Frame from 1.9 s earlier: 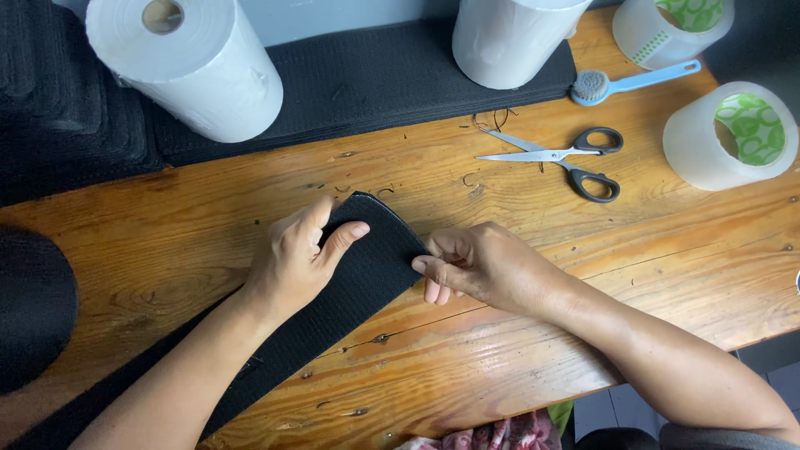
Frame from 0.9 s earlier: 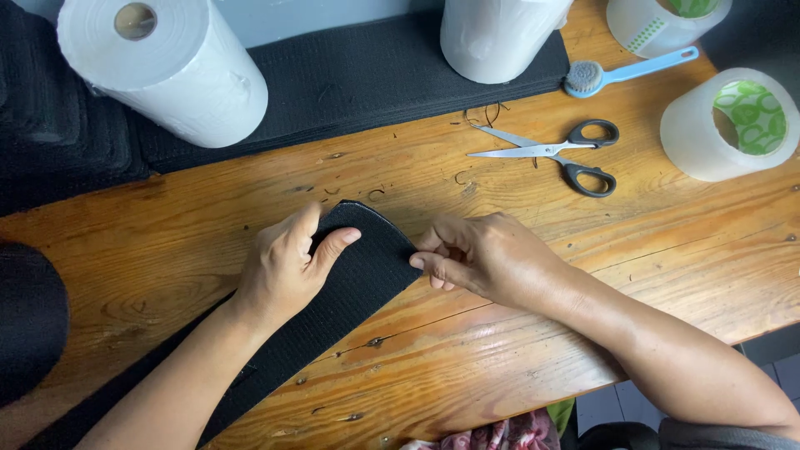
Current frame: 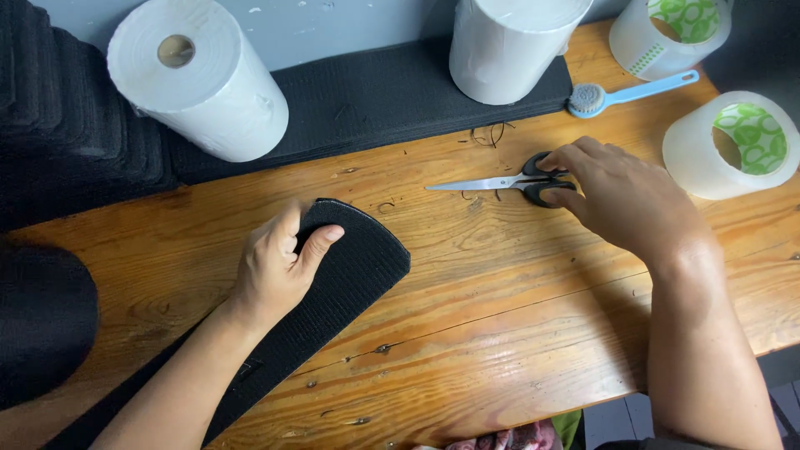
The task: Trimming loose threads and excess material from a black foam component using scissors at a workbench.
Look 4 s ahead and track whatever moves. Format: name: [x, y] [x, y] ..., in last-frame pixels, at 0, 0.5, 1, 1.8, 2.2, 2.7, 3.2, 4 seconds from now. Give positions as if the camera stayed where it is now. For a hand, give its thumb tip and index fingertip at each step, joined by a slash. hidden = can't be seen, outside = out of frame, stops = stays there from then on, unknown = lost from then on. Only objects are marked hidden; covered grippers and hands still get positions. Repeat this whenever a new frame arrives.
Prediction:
black-handled scissors: [515, 183] [486, 175] [427, 245] [421, 261] [417, 259] stops
long black foam strip with rounded end: [295, 325] [285, 325] [269, 320] stops
left hand: [336, 232]/[312, 231] [326, 232]/[311, 219] [306, 213]/[288, 216] stops
right hand: [549, 194]/[545, 172] [522, 198]/[522, 178] [441, 299]/[460, 262] [437, 309]/[457, 276] [432, 306]/[453, 271] [426, 304]/[452, 269] [429, 306]/[454, 266] [422, 311]/[456, 271]

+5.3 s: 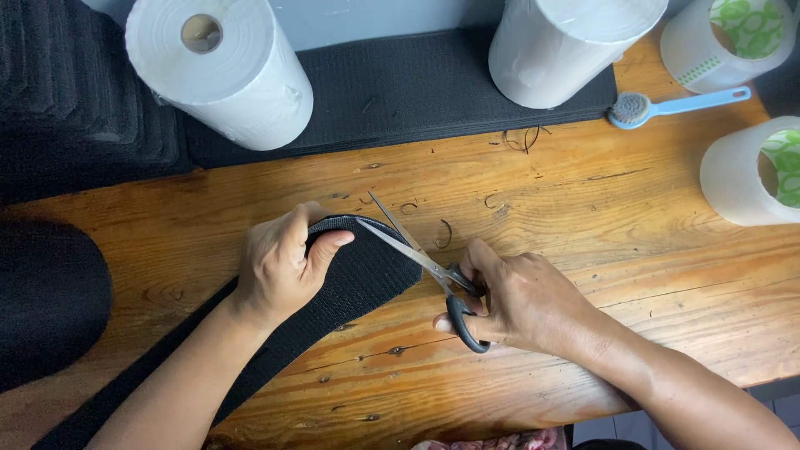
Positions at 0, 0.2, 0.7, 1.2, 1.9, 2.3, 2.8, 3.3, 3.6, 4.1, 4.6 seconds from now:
black-handled scissors: [439, 273] [439, 273] [437, 270] [437, 272] [435, 269] [442, 263] [457, 244] [447, 270] stops
left hand: [346, 230]/[327, 227] [345, 230]/[326, 227] [343, 227]/[327, 228] [346, 234]/[329, 226] [354, 240]/[338, 234] [359, 244]/[344, 236] [366, 246]/[346, 236] [365, 245]/[349, 237] [368, 246]/[350, 236] stops
right hand: [441, 325]/[473, 285] [440, 325]/[474, 284] [439, 321]/[471, 283] [438, 323]/[471, 285] [439, 320]/[471, 284] [446, 303]/[471, 279] [459, 304]/[477, 264] [449, 328]/[471, 277] [449, 323]/[470, 274] [452, 319]/[471, 274] [446, 321]/[475, 279]

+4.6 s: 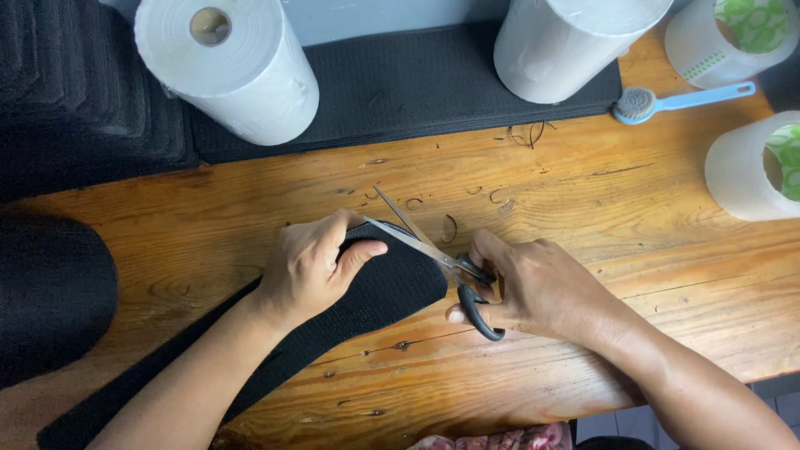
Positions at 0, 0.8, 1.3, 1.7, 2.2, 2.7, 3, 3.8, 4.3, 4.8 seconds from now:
right hand: [454, 315]/[482, 273] [446, 319]/[483, 283] [447, 318]/[479, 282] [446, 319]/[480, 282] [445, 319]/[480, 285] [444, 317]/[478, 281] [444, 319]/[477, 282] [443, 325]/[475, 273] [449, 332]/[482, 282] [457, 339]/[489, 288]

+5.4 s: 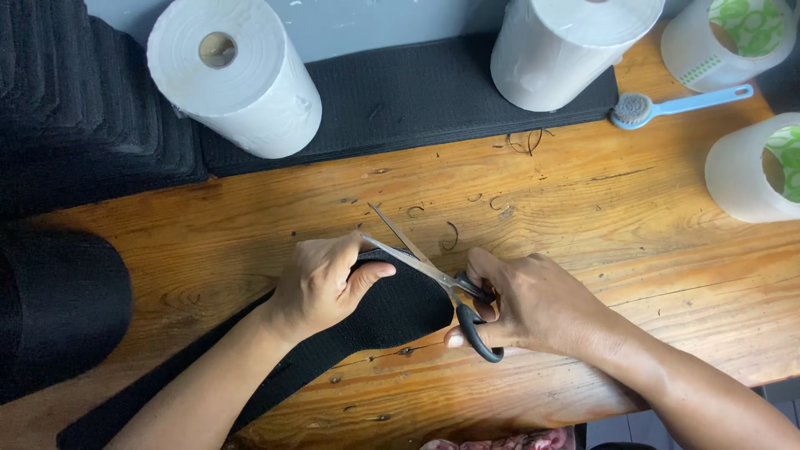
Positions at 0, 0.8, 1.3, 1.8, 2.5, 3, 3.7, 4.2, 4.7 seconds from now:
right hand: [450, 344]/[481, 297] [447, 338]/[481, 297] [444, 341]/[481, 295] [444, 338]/[480, 292] [441, 328]/[479, 292] [440, 335]/[478, 294] [437, 333]/[477, 292] stops

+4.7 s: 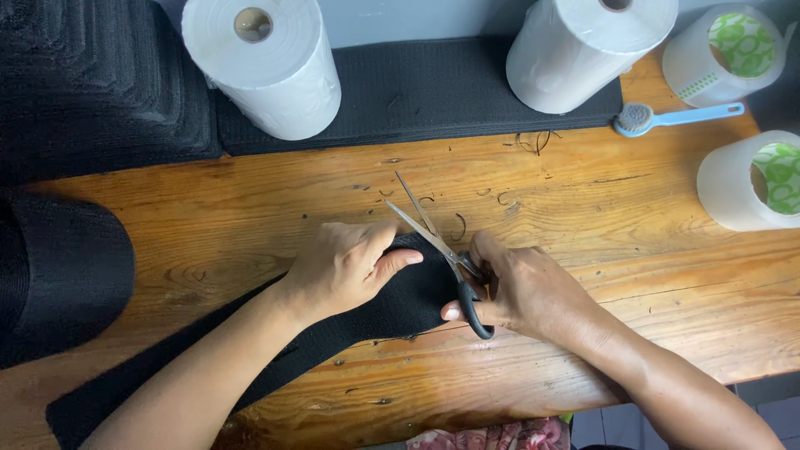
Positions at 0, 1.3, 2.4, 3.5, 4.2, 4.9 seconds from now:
black-handled scissors: [451, 257] [543, 183] [469, 261] [480, 259] [469, 260] [468, 260]
right hand: [444, 313]/[481, 278] [558, 223]/[576, 190] [483, 312]/[504, 268] [500, 298]/[498, 270] [494, 300]/[501, 265] [498, 297]/[506, 273]

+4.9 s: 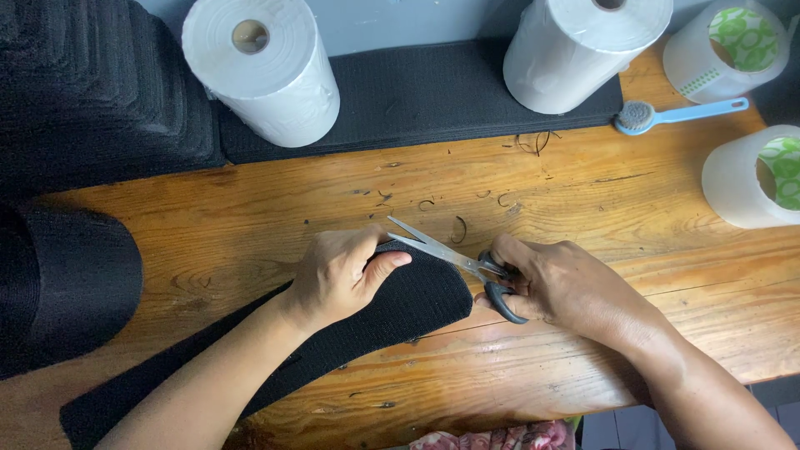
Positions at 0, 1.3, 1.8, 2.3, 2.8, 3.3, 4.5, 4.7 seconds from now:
black-handled scissors: [469, 264] [466, 267] [462, 263] [484, 243] [475, 260] [468, 263] stops
right hand: [499, 300]/[507, 276] [485, 306]/[504, 278] [478, 311]/[497, 276] [490, 282]/[510, 260] [489, 314]/[505, 267] [480, 309]/[501, 272] [487, 300]/[500, 273] [482, 301]/[501, 272]

